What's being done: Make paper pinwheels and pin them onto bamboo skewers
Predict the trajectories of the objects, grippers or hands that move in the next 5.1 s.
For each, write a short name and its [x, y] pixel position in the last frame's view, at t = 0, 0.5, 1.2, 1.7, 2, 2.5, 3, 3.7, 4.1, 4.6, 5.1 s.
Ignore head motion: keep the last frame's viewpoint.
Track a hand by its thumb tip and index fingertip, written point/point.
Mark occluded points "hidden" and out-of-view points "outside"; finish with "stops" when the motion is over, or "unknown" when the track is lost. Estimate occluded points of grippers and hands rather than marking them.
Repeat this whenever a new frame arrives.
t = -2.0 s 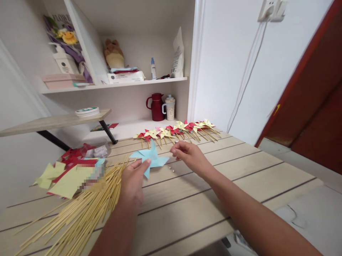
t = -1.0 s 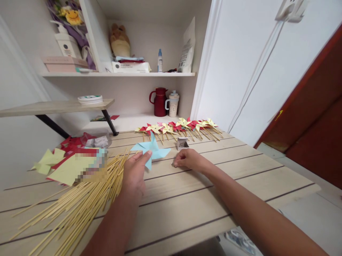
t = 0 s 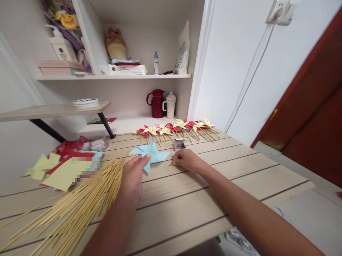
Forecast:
light blue paper pinwheel: [150, 154] [150, 153] [151, 154] [155, 155] [160, 156] [163, 157] [164, 155] [166, 155] [164, 155] [159, 152] [148, 151]
left hand: [153, 155]/[149, 154] [153, 155]/[149, 154] [153, 156]/[149, 155] [157, 157]/[157, 157] [161, 160]/[162, 160] [162, 161]/[164, 164] [162, 161]/[162, 158] [164, 160]/[163, 161] [163, 159]/[162, 161] [159, 157]/[157, 157] [147, 154]/[145, 154]
right hand: [174, 164]/[175, 166] [174, 163]/[174, 165] [174, 168]/[172, 167] [170, 149]/[168, 147] [163, 162]/[163, 160] [166, 160]/[164, 158] [169, 157]/[166, 155] [168, 157]/[166, 154] [167, 158]/[165, 157] [169, 151]/[167, 148] [179, 143]/[181, 154]

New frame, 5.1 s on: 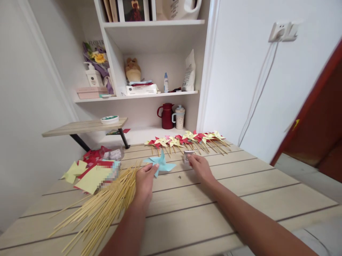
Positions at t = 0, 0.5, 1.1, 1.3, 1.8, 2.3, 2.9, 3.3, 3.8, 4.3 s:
light blue paper pinwheel: [160, 163] [161, 165] [165, 164] [161, 163] [159, 164] [159, 166] [160, 166] [161, 165] [169, 164] [172, 165]
small metal thumbtack: hidden [182, 170] [182, 172] [180, 177] [180, 178] [180, 178] [180, 177] [182, 176] [179, 173] [179, 172]
left hand: [160, 165]/[158, 165] [161, 166]/[160, 166] [164, 166]/[163, 167] [162, 165]/[160, 165] [159, 165]/[158, 165] [159, 166]/[157, 165] [160, 166]/[158, 167] [160, 166]/[159, 167] [167, 167]/[165, 168] [171, 168]/[171, 169]
right hand: [188, 156]/[191, 167] [185, 170]/[184, 173] [185, 173]/[185, 176] [183, 178]/[184, 177] [182, 180]/[182, 178] [184, 179]/[182, 178] [184, 180]/[182, 180] [185, 176]/[184, 178] [180, 172]/[180, 174] [180, 172]/[181, 174]

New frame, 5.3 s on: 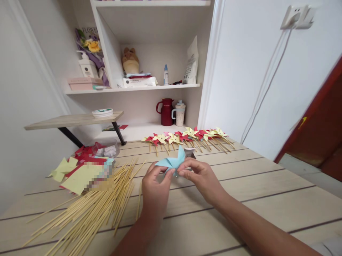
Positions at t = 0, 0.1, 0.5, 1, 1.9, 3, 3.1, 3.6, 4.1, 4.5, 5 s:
light blue paper pinwheel: [173, 163] [173, 163] [173, 163] [175, 166] [183, 167] [176, 167] [178, 167] [175, 166] [182, 170] [184, 175] [184, 179]
left hand: [172, 169]/[171, 172] [172, 170]/[171, 172] [171, 169]/[171, 173] [173, 170]/[175, 170] [171, 172]/[177, 172] [170, 169]/[173, 169] [171, 170]/[174, 170] [170, 168]/[171, 171] [170, 172]/[176, 171] [170, 174]/[178, 174] [171, 177]/[181, 175]
right hand: [179, 172]/[180, 173] [179, 171]/[179, 172] [179, 170]/[180, 172] [180, 169]/[180, 172] [179, 169]/[181, 171] [177, 168]/[183, 168] [177, 167]/[180, 165] [178, 166]/[178, 169] [180, 169]/[181, 169] [183, 172]/[185, 171] [186, 171]/[183, 174]

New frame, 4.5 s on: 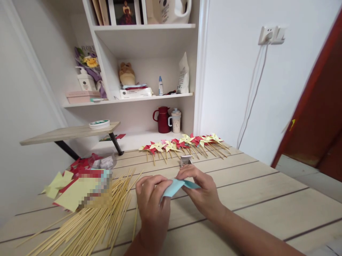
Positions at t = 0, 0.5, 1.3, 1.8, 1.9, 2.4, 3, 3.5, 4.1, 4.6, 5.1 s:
light blue paper pinwheel: [179, 186] [180, 189] [181, 190] [181, 189] [180, 188] [186, 172] [187, 168] [187, 171] [184, 175] stops
left hand: [166, 185]/[173, 184] [166, 187]/[176, 185] [167, 188]/[177, 185] [167, 186]/[178, 184] [168, 185]/[177, 183] [136, 166]/[139, 157] [102, 178]/[104, 180] [96, 213]/[96, 216] outside [88, 239]/[85, 247] [95, 216]/[98, 216]
right hand: [178, 182]/[180, 181] [181, 181]/[178, 184] [182, 181]/[179, 184] [182, 179]/[179, 184] [181, 178]/[179, 183] [183, 171]/[184, 171] [185, 169]/[186, 166] [184, 172]/[184, 168] [181, 175]/[183, 173] stops

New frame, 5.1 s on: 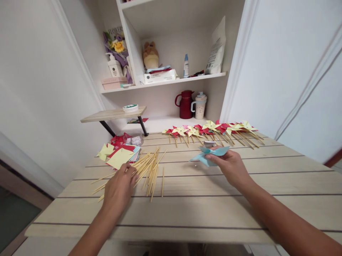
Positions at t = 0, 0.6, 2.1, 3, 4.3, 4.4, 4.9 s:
light blue paper pinwheel: [209, 155] [209, 155] [219, 138] [225, 140] [215, 167] stops
bamboo skewer: hidden hidden [206, 167] [190, 156] [198, 158] [199, 158] [200, 160]
left hand: [135, 175]/[136, 175] [136, 186]/[136, 192] [199, 170]/[201, 175] [189, 157]/[194, 165] [196, 163]/[201, 162] stops
right hand: [206, 156]/[207, 154] [205, 156]/[206, 156] [220, 140]/[219, 143] [224, 142]/[222, 144] [217, 163]/[213, 162] stops

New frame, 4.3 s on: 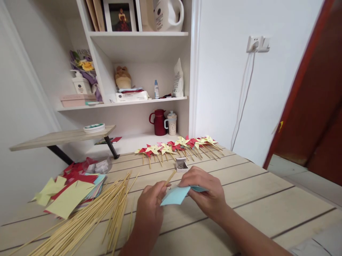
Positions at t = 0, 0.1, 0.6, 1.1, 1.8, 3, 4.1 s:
bamboo skewer: [167, 182] [169, 182] [169, 185] [166, 185] [159, 180] [167, 193] [169, 189]
left hand: [165, 190]/[172, 187] [166, 191]/[174, 186] [165, 189]/[171, 187] [161, 188]/[166, 185] [161, 182]/[164, 175] [171, 190]/[175, 186] [168, 191]/[171, 186]

